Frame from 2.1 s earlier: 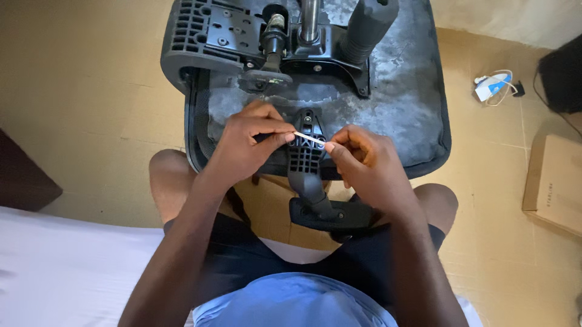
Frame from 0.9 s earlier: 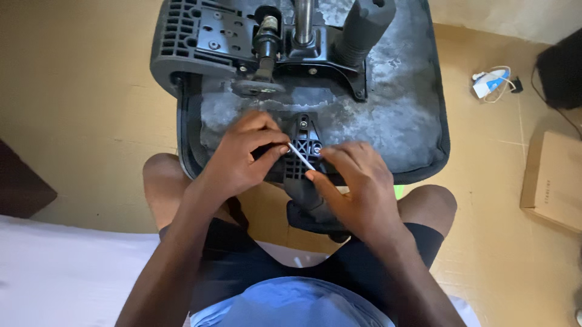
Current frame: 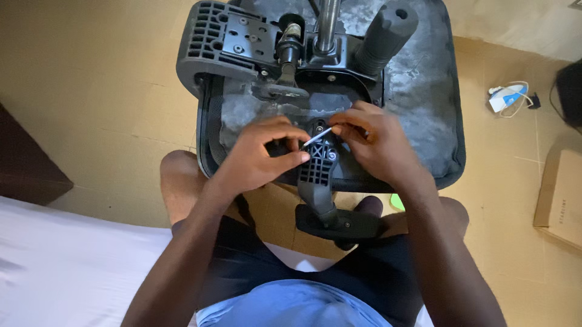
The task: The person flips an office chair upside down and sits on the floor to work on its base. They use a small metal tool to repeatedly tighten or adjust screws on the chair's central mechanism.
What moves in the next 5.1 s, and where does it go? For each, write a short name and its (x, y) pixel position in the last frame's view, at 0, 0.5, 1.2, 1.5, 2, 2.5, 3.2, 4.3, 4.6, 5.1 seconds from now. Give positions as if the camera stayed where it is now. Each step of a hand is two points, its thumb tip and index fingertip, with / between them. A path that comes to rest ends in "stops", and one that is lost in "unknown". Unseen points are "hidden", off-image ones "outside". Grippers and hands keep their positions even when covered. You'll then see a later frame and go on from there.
silver hex key: (317, 136) (321, 131) (319, 144) (319, 147) (311, 167) (308, 165) (324, 140) (315, 126) (318, 149) (308, 163)
left hand: (303, 155)/(305, 141) (307, 146)/(306, 139) (301, 145)/(302, 139) (302, 145)/(305, 138) (301, 152)/(308, 145) (297, 153)/(306, 143) (280, 122)/(287, 104) (301, 140)/(302, 139) (299, 145)/(302, 139) (298, 152)/(304, 143)
right hand: (334, 133)/(331, 120) (336, 125)/(341, 127) (337, 150)/(344, 149) (335, 158)/(341, 160) (314, 189)/(327, 190) (302, 189)/(316, 180) (343, 135)/(360, 127) (332, 116)/(331, 123) (336, 159)/(336, 163) (312, 184)/(317, 179)

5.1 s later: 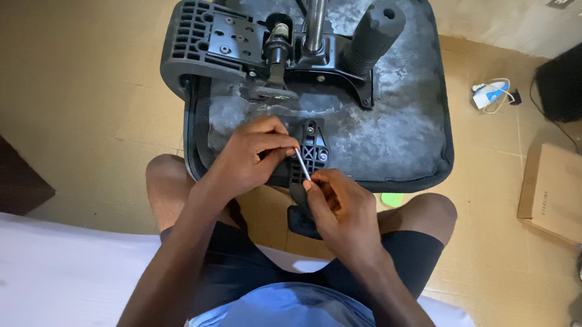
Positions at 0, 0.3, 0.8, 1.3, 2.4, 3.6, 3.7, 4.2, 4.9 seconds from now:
silver hex key: (303, 164) (308, 160) (318, 137) (315, 141) (317, 144) (307, 166) (306, 168) (300, 175) (316, 144)
left hand: (292, 153)/(299, 144) (284, 151)/(299, 145) (294, 156)/(298, 149) (300, 156)/(299, 151) (298, 152)/(297, 145) (292, 155)/(297, 148) (292, 155)/(297, 148) (293, 162)/(297, 152) (274, 127)/(277, 112)
right hand: (307, 186)/(312, 181) (319, 181)/(323, 172) (339, 113)/(346, 110) (331, 135)/(334, 134) (339, 142)/(338, 142) (313, 184)/(311, 175) (311, 189)/(310, 178) (297, 200)/(301, 185) (332, 138)/(344, 132)

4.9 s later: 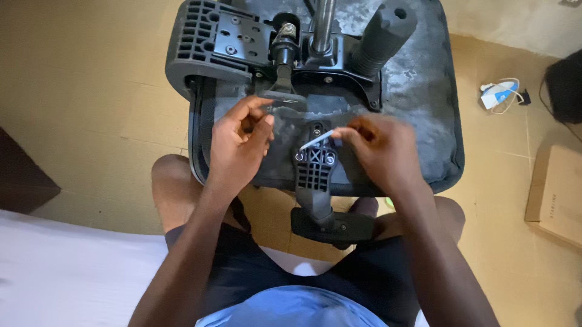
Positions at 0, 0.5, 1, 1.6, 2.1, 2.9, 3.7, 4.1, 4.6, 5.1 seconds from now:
silver hex key: (317, 139) (303, 131) (311, 126) (328, 126) (318, 137) (321, 132) (324, 139) (324, 139) (325, 138) (331, 132)
left hand: (275, 122)/(278, 107) (295, 137)/(293, 133) (303, 143)/(296, 137) (316, 126)/(318, 123) (311, 132)/(316, 125) (303, 126)/(309, 118) (311, 136)/(321, 125) stops
right hand: (334, 133)/(346, 127) (314, 119)/(325, 108) (325, 129)/(317, 110) (340, 133)/(343, 130) (321, 150)/(325, 154) (335, 163)/(329, 136) (323, 159)/(339, 166) (324, 158)/(340, 166) (326, 156)/(340, 162) (343, 150)/(353, 148)

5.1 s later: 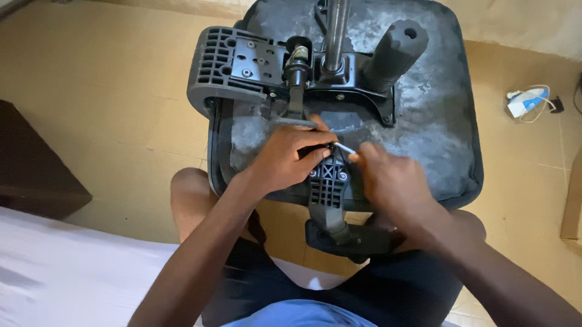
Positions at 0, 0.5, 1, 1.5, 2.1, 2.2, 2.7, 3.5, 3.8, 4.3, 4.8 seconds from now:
silver hex key: (345, 148) (346, 137) (341, 140) (332, 162) (346, 151) (351, 147) (349, 134) (344, 155) (338, 160) (339, 168) (334, 166)
left hand: (325, 153)/(334, 140) (326, 153)/(333, 140) (329, 147)/(330, 138) (328, 152)/(332, 142) (331, 155)/(331, 144) (334, 157)/(332, 143) (336, 148)/(333, 142) (332, 147)/(333, 140) (330, 152)/(333, 144) (328, 155)/(331, 148) (328, 156)/(331, 146)
right hand: (357, 165)/(367, 163) (361, 135)/(382, 132) (353, 145)/(360, 154) (334, 178)/(342, 184) (360, 166)/(364, 165) (366, 158)/(369, 157) (366, 130)/(365, 129) (349, 173)/(352, 182) (334, 181)/(342, 185) (337, 188)/(346, 189) (326, 191)/(338, 192)

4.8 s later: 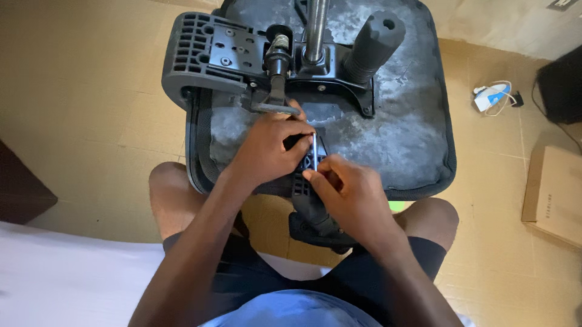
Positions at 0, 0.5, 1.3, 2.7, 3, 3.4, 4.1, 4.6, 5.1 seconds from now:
silver hex key: (315, 152) (320, 152) (326, 145) (330, 124) (328, 126) (328, 137) (314, 143) (325, 137) (326, 124)
left hand: (309, 142)/(312, 132) (303, 141)/(315, 132) (294, 119)/(296, 113) (285, 120)/(291, 116) (312, 136)/(313, 130) (311, 135)/(314, 128) (305, 140)/(312, 133) (293, 116)/(298, 110) (299, 129)/(305, 122)
right hand: (307, 176)/(319, 176) (320, 174)/(328, 173) (337, 160)/(342, 162) (349, 121)/(351, 113) (340, 122)/(339, 119) (343, 145)/(339, 148) (327, 166)/(324, 145) (350, 159)/(332, 136) (343, 124)/(329, 111)

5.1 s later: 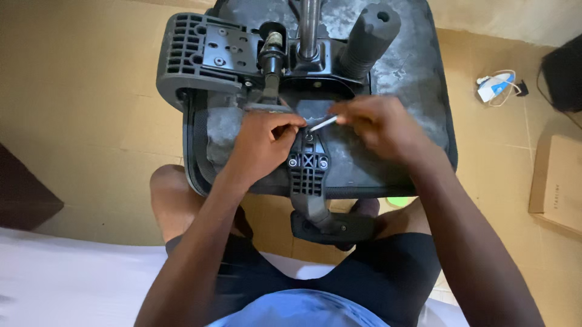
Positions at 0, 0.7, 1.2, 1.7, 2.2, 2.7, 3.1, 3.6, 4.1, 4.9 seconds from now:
silver hex key: (324, 123) (317, 120) (316, 135) (315, 139) (313, 137) (322, 132) (321, 133) (322, 120) (315, 112) (321, 126)
left hand: (296, 129)/(303, 122) (310, 131)/(307, 129) (303, 129)/(306, 125) (302, 129)/(308, 126) (298, 133)/(308, 128) (295, 125)/(304, 121) (294, 122)/(303, 118) (292, 119)/(298, 112) (300, 127)/(304, 123) (305, 128)/(307, 122)
right hand: (341, 123)/(327, 109) (327, 112)/(324, 112) (329, 145)/(325, 138) (322, 153)/(320, 140) (328, 158)/(320, 140) (343, 148)/(329, 131) (350, 149)/(328, 130) (339, 116)/(340, 117) (321, 103)/(322, 102) (336, 132)/(334, 132)

